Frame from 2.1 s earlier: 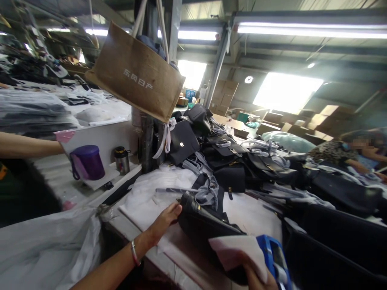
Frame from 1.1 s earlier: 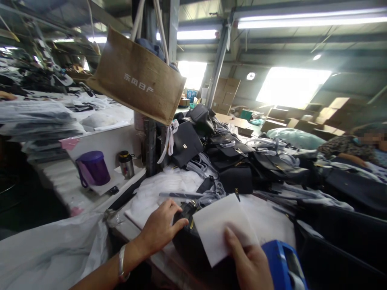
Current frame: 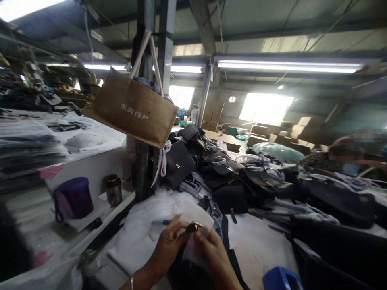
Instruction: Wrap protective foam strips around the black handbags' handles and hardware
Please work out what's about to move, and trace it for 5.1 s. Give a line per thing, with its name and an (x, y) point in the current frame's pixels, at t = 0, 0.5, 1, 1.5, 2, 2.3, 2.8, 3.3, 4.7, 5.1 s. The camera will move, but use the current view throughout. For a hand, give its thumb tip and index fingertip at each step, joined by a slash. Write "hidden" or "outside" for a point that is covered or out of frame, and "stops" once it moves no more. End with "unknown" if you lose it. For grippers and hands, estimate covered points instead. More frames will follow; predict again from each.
black handbag with gold zipper: (193, 274) (188, 276) (186, 272) (203, 269) (203, 271) (203, 272) (202, 273) (203, 279) (198, 268) (201, 269)
white foam sheet: (197, 226) (192, 228) (191, 219) (189, 219) (188, 220) (187, 219) (186, 219) (188, 223) stops
left hand: (191, 231)/(195, 229) (189, 226)/(179, 205) (189, 219)/(195, 221) (193, 223)/(199, 225) (190, 225)/(196, 232) (191, 225)/(194, 234) (191, 223)/(195, 221) (189, 224)/(193, 219) (188, 225)/(199, 229) (195, 225)/(201, 232)
right hand: (195, 231)/(191, 225) (190, 234)/(187, 227) (190, 224)/(188, 216) (197, 214)/(197, 206) (198, 211)/(196, 211) (198, 211)/(197, 207) (197, 211)/(194, 208) (197, 212)/(193, 211) (191, 222)/(196, 224) (192, 221)/(196, 224)

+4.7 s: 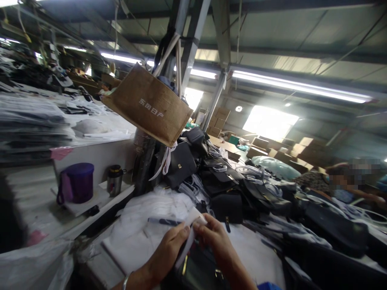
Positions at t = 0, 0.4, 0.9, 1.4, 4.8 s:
black handbag with gold zipper: (197, 270) (199, 271) (205, 272) (205, 273) outside
white foam sheet: (191, 224) (191, 222) (195, 229) (198, 234) (189, 238)
left hand: (191, 226)/(199, 232) (197, 228)/(201, 235) (200, 231)/(202, 224) (200, 238)/(205, 236) (199, 244)/(190, 252)
right hand: (194, 224)/(198, 227) (195, 223)/(197, 226) (203, 226)/(201, 222) (204, 229)/(204, 225) outside

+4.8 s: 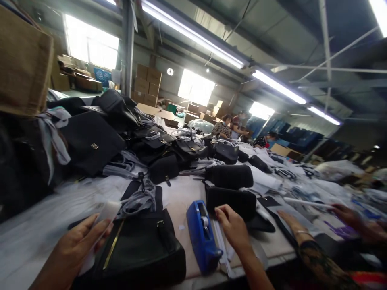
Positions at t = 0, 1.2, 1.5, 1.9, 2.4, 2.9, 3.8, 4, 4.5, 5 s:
black handbag with gold zipper: (139, 248) (137, 255) (127, 255) (121, 254) (119, 247) (123, 239) (121, 262) (114, 262) (106, 284) (126, 265)
white foam sheet: (104, 219) (111, 223) (110, 220) (110, 216) (108, 213) (106, 218) (103, 237) (94, 232) (90, 230) (94, 228)
left hand: (116, 218)/(112, 229) (119, 218)/(119, 226) (118, 216)/(118, 225) (118, 216)/(117, 225) (110, 214)/(114, 222) (111, 214)/(119, 221) (105, 226)/(117, 233) (86, 236)/(105, 236) (80, 240)/(103, 233) (95, 237)/(103, 240)
right hand: (213, 212)/(212, 218) (210, 251)/(211, 251) (152, 241)/(149, 244) (125, 212)/(119, 218) (126, 208)/(125, 196) (140, 198)/(140, 202) (103, 205)/(112, 210) (108, 197)/(111, 199) (90, 240)/(96, 241) (99, 236)/(104, 238)

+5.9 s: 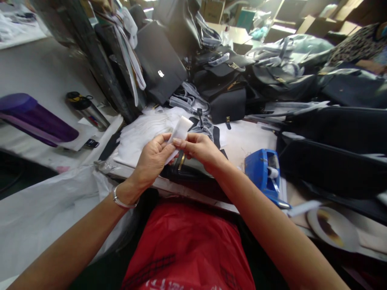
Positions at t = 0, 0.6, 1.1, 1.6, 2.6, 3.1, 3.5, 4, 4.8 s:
black handbag with gold zipper: (197, 168) (196, 171) (190, 174) (189, 165) (197, 172) (203, 171) (203, 170) (202, 169) (188, 164)
left hand: (181, 143)/(180, 138) (182, 147)/(179, 146) (181, 149)/(179, 145) (181, 146)/(181, 147) (183, 143)/(180, 153) (182, 145)/(179, 150) (182, 144)/(178, 152) (182, 142)/(179, 151) (179, 140)/(178, 145)
right hand: (171, 139)/(180, 149) (170, 138)/(184, 147) (170, 137)/(179, 142) (173, 134)/(181, 142) (188, 141)/(191, 142) (288, 191)/(285, 203) (301, 202)/(292, 209) (291, 213)/(287, 223) (180, 141)/(175, 146)

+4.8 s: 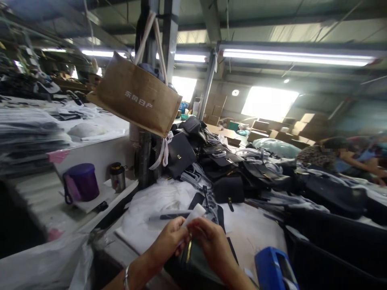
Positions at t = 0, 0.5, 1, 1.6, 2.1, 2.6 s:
black handbag with gold zipper: (200, 258) (199, 257) (198, 255) (196, 251) (196, 254) (210, 265)
white foam sheet: (193, 217) (190, 221) (185, 221) (174, 223) (175, 220) (183, 222)
left hand: (193, 227)/(191, 231) (192, 227)/(191, 230) (187, 215)/(188, 223) (180, 215)/(184, 222) (177, 214)/(186, 220) (187, 218)/(189, 229)
right hand: (194, 228)/(189, 233) (197, 231)/(193, 213) (194, 227)/(187, 209) (188, 220)/(179, 211) (200, 224)/(197, 205) outside/(213, 273)

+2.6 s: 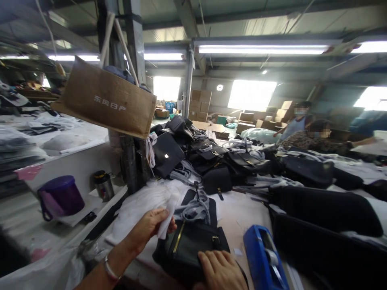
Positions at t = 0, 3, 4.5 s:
black handbag with gold zipper: (195, 250) (200, 263) (194, 232)
white foam sheet: (167, 216) hidden (175, 223)
white foam sheet: hidden (190, 222) (230, 226)
left hand: (171, 212)/(174, 221) (195, 214)/(196, 208) (235, 216)/(241, 216)
right hand: (192, 284)/(199, 256) (211, 248)/(211, 232) (233, 205)/(233, 203)

